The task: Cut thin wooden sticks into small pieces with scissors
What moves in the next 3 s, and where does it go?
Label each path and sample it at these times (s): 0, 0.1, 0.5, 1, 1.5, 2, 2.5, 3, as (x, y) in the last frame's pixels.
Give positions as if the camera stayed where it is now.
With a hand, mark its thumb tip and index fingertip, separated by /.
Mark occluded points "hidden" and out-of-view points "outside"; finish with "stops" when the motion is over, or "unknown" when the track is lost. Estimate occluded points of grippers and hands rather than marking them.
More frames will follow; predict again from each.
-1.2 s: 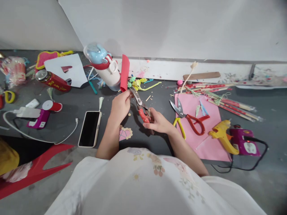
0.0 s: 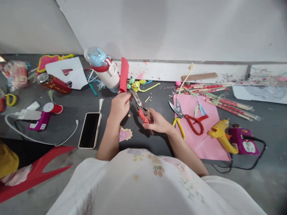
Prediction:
red-handled metal shears: (141, 109) (141, 109) (150, 102) (149, 102) (148, 102) (149, 102) (142, 107) (142, 107)
thin wooden stick: (132, 94) (132, 94) (138, 88) (136, 89) (134, 89) (138, 88) (133, 93) (134, 93)
left hand: (127, 100)/(132, 101) (128, 99)/(133, 100) (148, 100)/(146, 102) (155, 105)/(155, 106) (155, 106)/(154, 106) (142, 96)/(139, 92) (133, 95)/(134, 93) (133, 96)/(135, 95)
right hand: (142, 125)/(150, 118) (142, 125)/(150, 118) (147, 113)/(149, 113) (149, 113)/(145, 111) (148, 114)/(145, 112) (146, 115)/(150, 112) (146, 118)/(147, 116) (144, 120)/(147, 116)

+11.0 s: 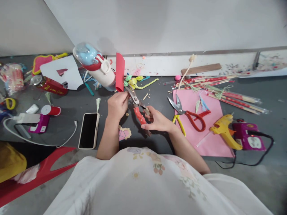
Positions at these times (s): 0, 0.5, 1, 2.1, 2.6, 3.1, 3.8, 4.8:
red-handled metal shears: (139, 107) (139, 108) (142, 104) (145, 99) (145, 99) (142, 103) (138, 107) (139, 108)
thin wooden stick: (129, 94) (129, 94) (129, 91) (132, 87) (131, 87) (130, 91) (128, 94) (130, 94)
left hand: (128, 96)/(130, 98) (129, 96)/(130, 97) (133, 95)/(131, 97) (153, 108)/(153, 103) (155, 106)/(153, 103) (130, 94)/(129, 90) (127, 95)/(130, 97) (129, 95)/(131, 97)
right hand: (141, 127)/(147, 116) (141, 125)/(147, 117) (142, 119)/(148, 113) (145, 115)/(143, 104) (143, 115)/(143, 103) (141, 122)/(147, 113) (139, 128)/(146, 115) (139, 127)/(147, 117)

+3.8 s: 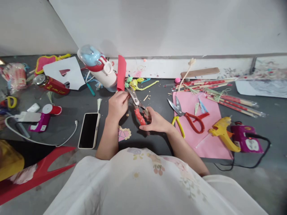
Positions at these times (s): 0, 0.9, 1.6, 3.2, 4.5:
red-handled metal shears: (139, 108) (139, 108) (147, 101) (143, 106) (142, 105)
thin wooden stick: (129, 95) (131, 94) (135, 88) (133, 90) (133, 91)
left hand: (128, 96)/(130, 98) (130, 96)/(132, 98) (152, 107)/(152, 106) (131, 95)/(133, 95) (132, 94)/(132, 93)
right hand: (139, 128)/(146, 116) (140, 127)/(147, 118) (144, 116)/(146, 111) (143, 120)/(147, 116) (143, 122)/(146, 115)

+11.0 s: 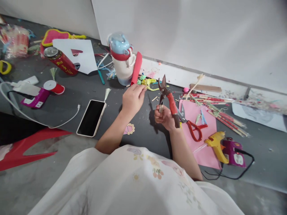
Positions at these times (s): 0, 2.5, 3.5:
red-handled metal shears: (167, 99) hidden (155, 107)
thin wooden stick: (146, 87) (147, 93) (147, 94)
left hand: (145, 89)/(146, 87) (147, 94)/(143, 101) (147, 95)/(144, 99)

